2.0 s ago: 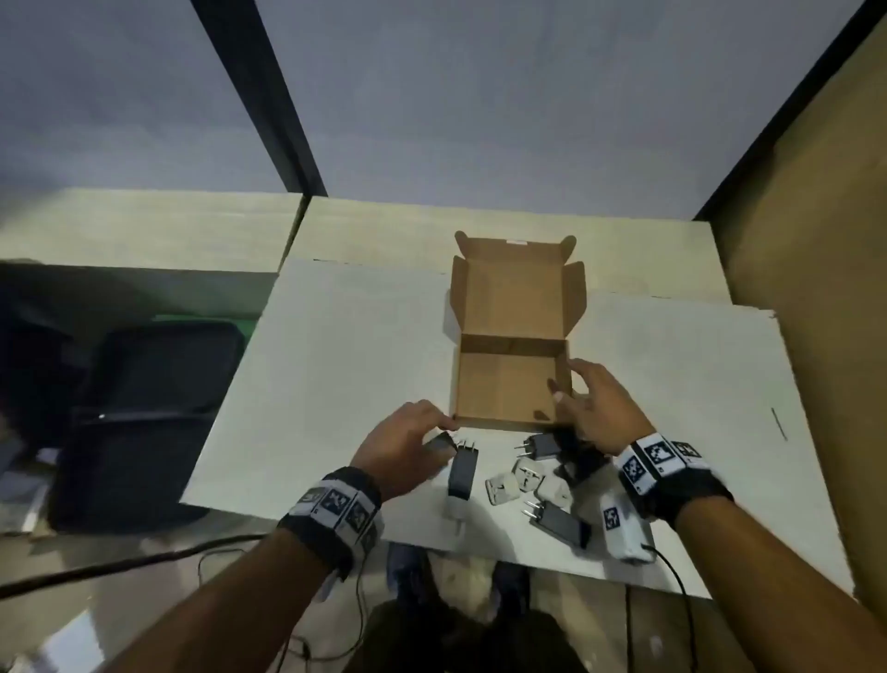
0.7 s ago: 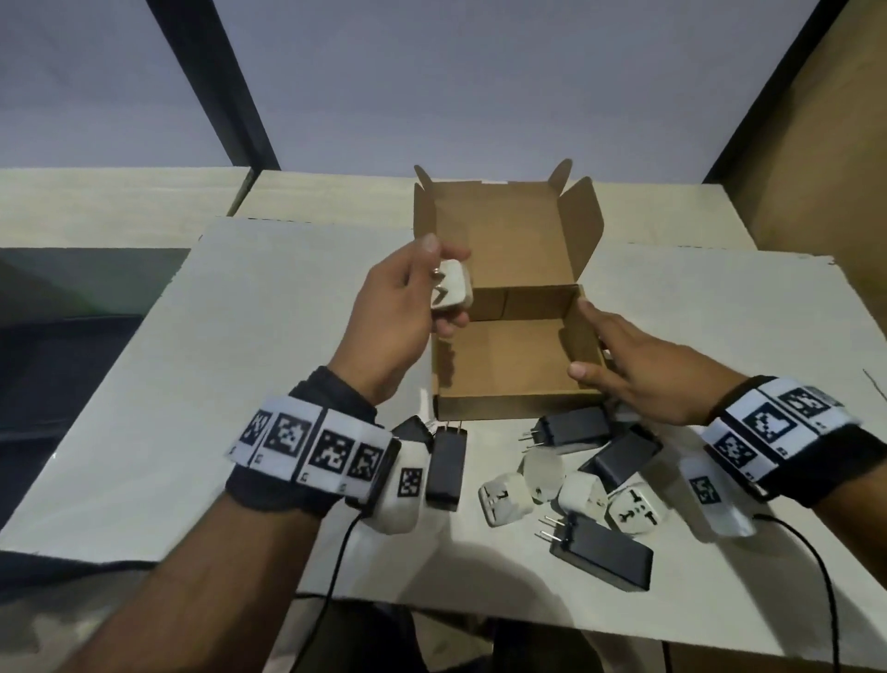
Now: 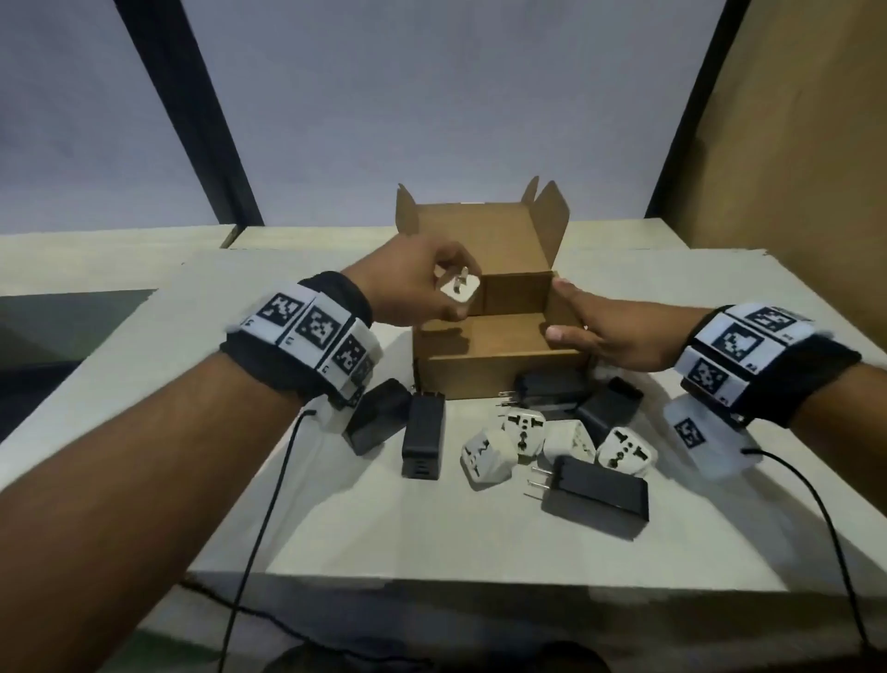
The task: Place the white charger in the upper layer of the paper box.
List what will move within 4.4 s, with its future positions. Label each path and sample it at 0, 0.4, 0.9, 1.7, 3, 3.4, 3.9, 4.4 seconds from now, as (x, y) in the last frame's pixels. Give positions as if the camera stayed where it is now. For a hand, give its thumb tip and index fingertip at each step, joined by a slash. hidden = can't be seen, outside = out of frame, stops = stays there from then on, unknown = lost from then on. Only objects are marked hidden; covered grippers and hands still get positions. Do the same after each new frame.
white plug adapter: (460, 287) (467, 300) (452, 319) hidden hidden hidden hidden hidden
white plug adapter: (486, 457) (486, 457) (486, 457) (486, 457) (476, 294) (470, 315) (470, 334) (454, 328)
left hand: (469, 311)/(478, 269) (472, 309)/(463, 287) (471, 336)/(430, 311) (453, 318)/(438, 302) (488, 327)/(482, 278) (471, 340)/(477, 287) (474, 331)/(462, 321) (455, 337)/(462, 321)
right hand: (549, 329)/(559, 277) (545, 331)/(562, 279) (547, 331)/(564, 279) (550, 323)/(572, 282) (524, 351)/(548, 284) (525, 350)/(548, 291) (527, 348)/(555, 286) (513, 348)/(546, 283)

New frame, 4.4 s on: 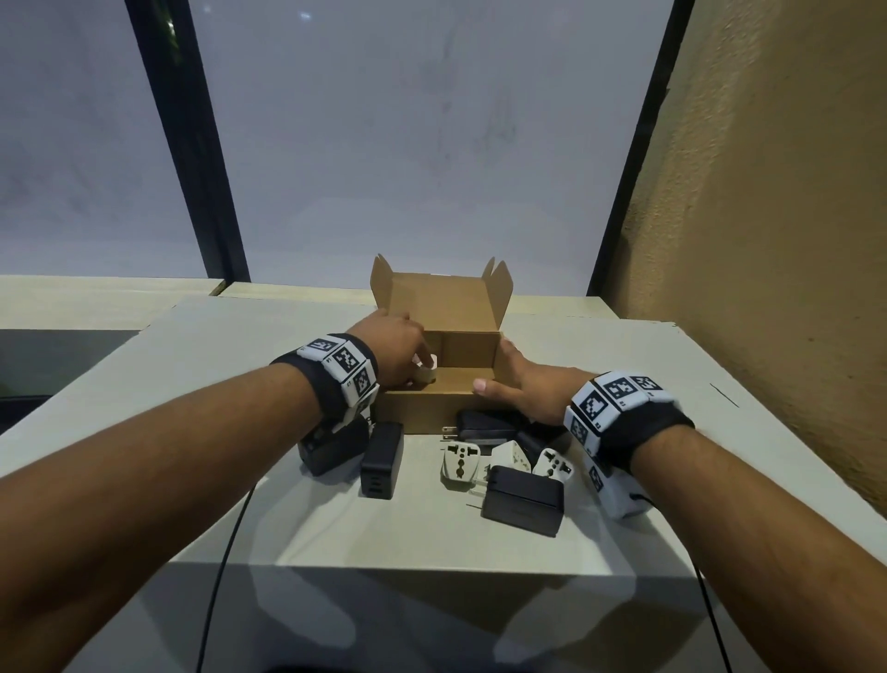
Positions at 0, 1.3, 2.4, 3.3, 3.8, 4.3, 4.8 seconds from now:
white plug adapter: (460, 463) (470, 372) (464, 373) (467, 375) (463, 365) stops
left hand: (426, 374)/(433, 363) (483, 403)/(485, 361) (463, 378)/(482, 370) (449, 377)/(471, 372) (450, 375)/(454, 369) (487, 372)/(495, 376) (490, 475)/(525, 451)

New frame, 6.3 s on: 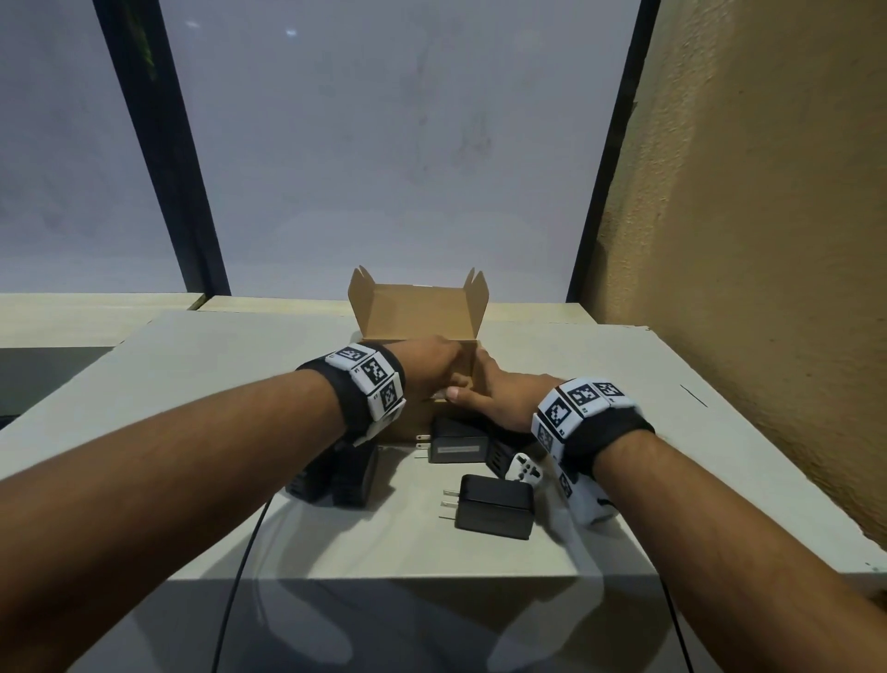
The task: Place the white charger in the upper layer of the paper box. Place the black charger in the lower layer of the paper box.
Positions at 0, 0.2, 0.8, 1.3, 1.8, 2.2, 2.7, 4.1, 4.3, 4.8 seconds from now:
white plug adapter: hidden (449, 386) (459, 377) (459, 375) (458, 371) (455, 373) stops
white plug adapter: (524, 470) (524, 470) (524, 470) (524, 470) (524, 470) (524, 470) hidden (513, 509) (515, 508) (501, 509)
black charger: (495, 506) (495, 506) (495, 506) (495, 506) (495, 506) (495, 506) (495, 506) hidden hidden (451, 491)
left hand: (451, 380)/(454, 363) (435, 365)/(454, 364) (435, 389)/(451, 386) (444, 391)/(466, 371) (442, 391)/(461, 367) (479, 425)/(488, 432) (520, 511)/(546, 469) (517, 528)/(537, 497) (510, 535)/(538, 485) (465, 523)/(458, 447)

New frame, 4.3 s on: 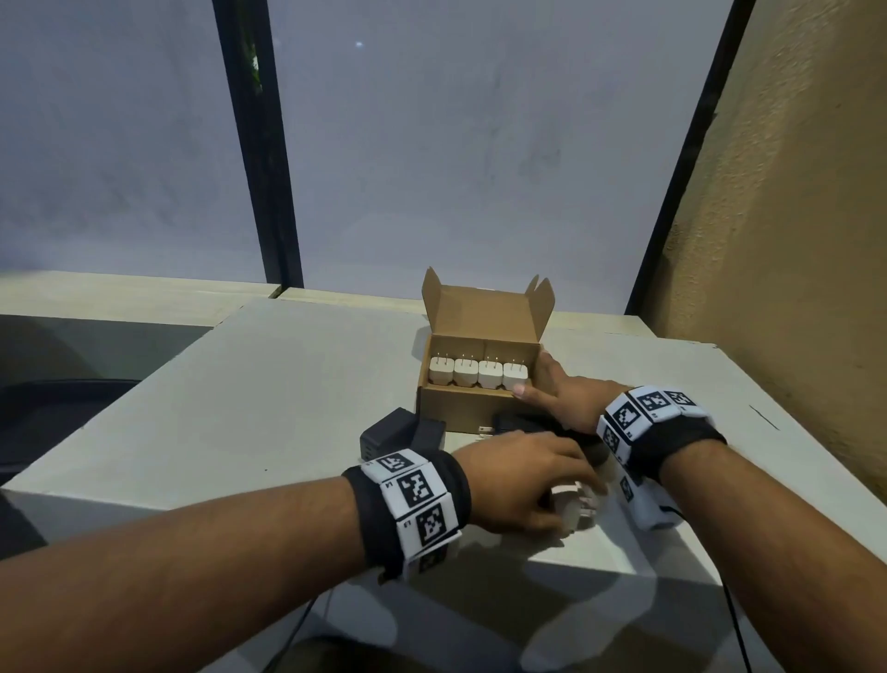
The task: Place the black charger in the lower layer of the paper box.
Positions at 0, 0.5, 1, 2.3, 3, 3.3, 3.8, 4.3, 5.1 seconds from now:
black charger: hidden (517, 480) (467, 347) hidden hidden hidden hidden hidden (434, 383)
black charger: (430, 434) (430, 434) (430, 434) (430, 434) (469, 390) (471, 362) (461, 378) (458, 386) (458, 386)
black charger: (388, 433) (388, 433) (388, 433) (388, 433) (388, 433) (388, 433) (388, 433) (388, 433) (393, 372)
left hand: (572, 527)/(602, 484) (529, 512)/(522, 442) (468, 386)/(482, 324) (458, 386)/(459, 380) (472, 420)/(483, 370) (474, 393)/(488, 329) (452, 382)/(476, 368) (452, 385)/(463, 356) (407, 378)/(422, 342)

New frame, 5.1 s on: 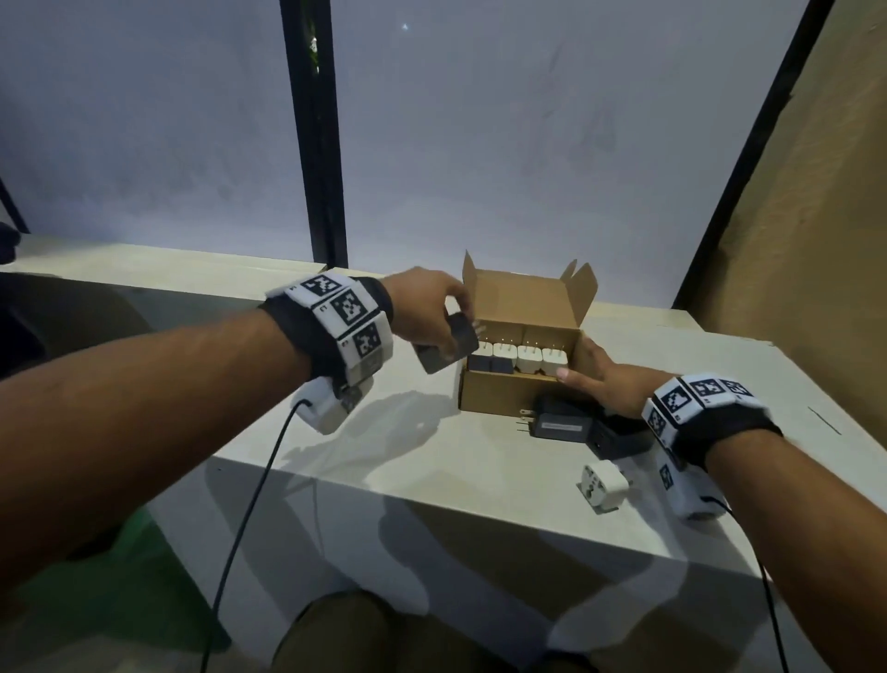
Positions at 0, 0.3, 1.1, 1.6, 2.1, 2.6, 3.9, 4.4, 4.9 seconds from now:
black charger: (446, 344) (527, 329) hidden hidden hidden (526, 367) stops
black charger: (561, 420) (561, 420) (561, 420) (561, 420) (567, 421) (511, 431) (547, 356) (549, 366) (550, 372)
left hand: (455, 353)/(471, 320) (538, 338)/(534, 300) (551, 369)/(539, 360) (538, 371)/(523, 365) (560, 407)/(579, 392) (530, 423)/(502, 404) (554, 376)/(565, 362) (553, 372)/(566, 377) (557, 370)/(559, 377)

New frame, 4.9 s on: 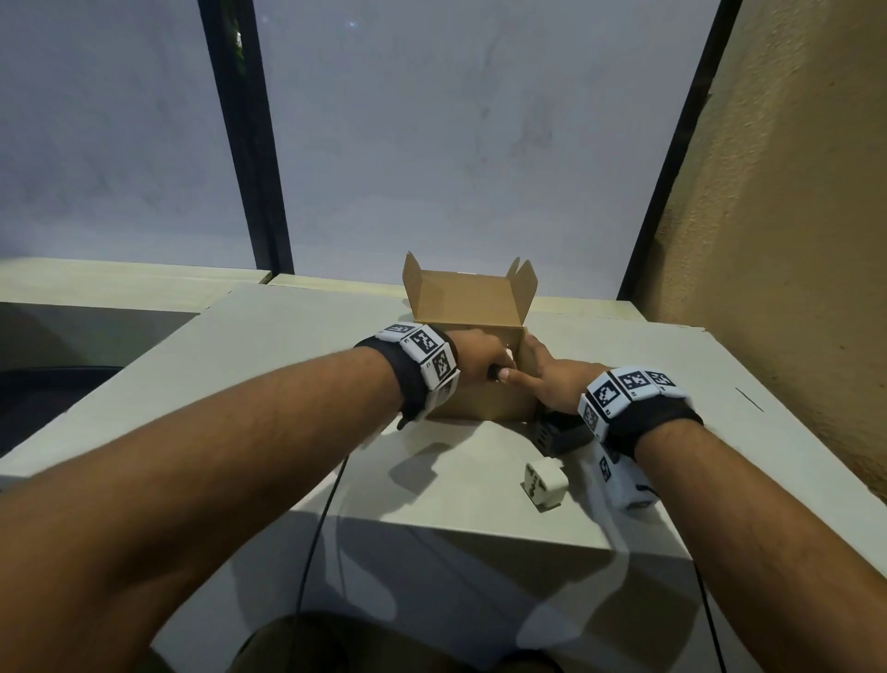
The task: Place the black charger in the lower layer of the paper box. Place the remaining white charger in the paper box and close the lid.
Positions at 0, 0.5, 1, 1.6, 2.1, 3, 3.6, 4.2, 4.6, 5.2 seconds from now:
white plug adapter: (545, 482) (545, 482) (545, 482) (545, 482) (545, 482) (545, 482) (545, 482) (545, 482) (545, 482) (529, 468)
black charger: (561, 434) (560, 436) (543, 437) (488, 448) (499, 312) (514, 347) (520, 363) hidden hidden hidden
left hand: (499, 370)/(502, 376) (517, 417)/(570, 423) (506, 452)/(543, 422) (487, 474)/(499, 422) (511, 351)/(499, 283) (527, 372)/(513, 336) (514, 374)/(521, 352) (513, 362)/(515, 348) (562, 456)/(563, 424) (543, 483)/(538, 451)
right hand: (499, 370)/(524, 330) (521, 386)/(531, 335) (503, 367)/(527, 327) (501, 368)/(518, 328) (491, 369)/(519, 329) (490, 369)/(508, 331) (487, 370)/(509, 332) (489, 368)/(506, 329) (518, 391)/(529, 349) (498, 371)/(517, 330)

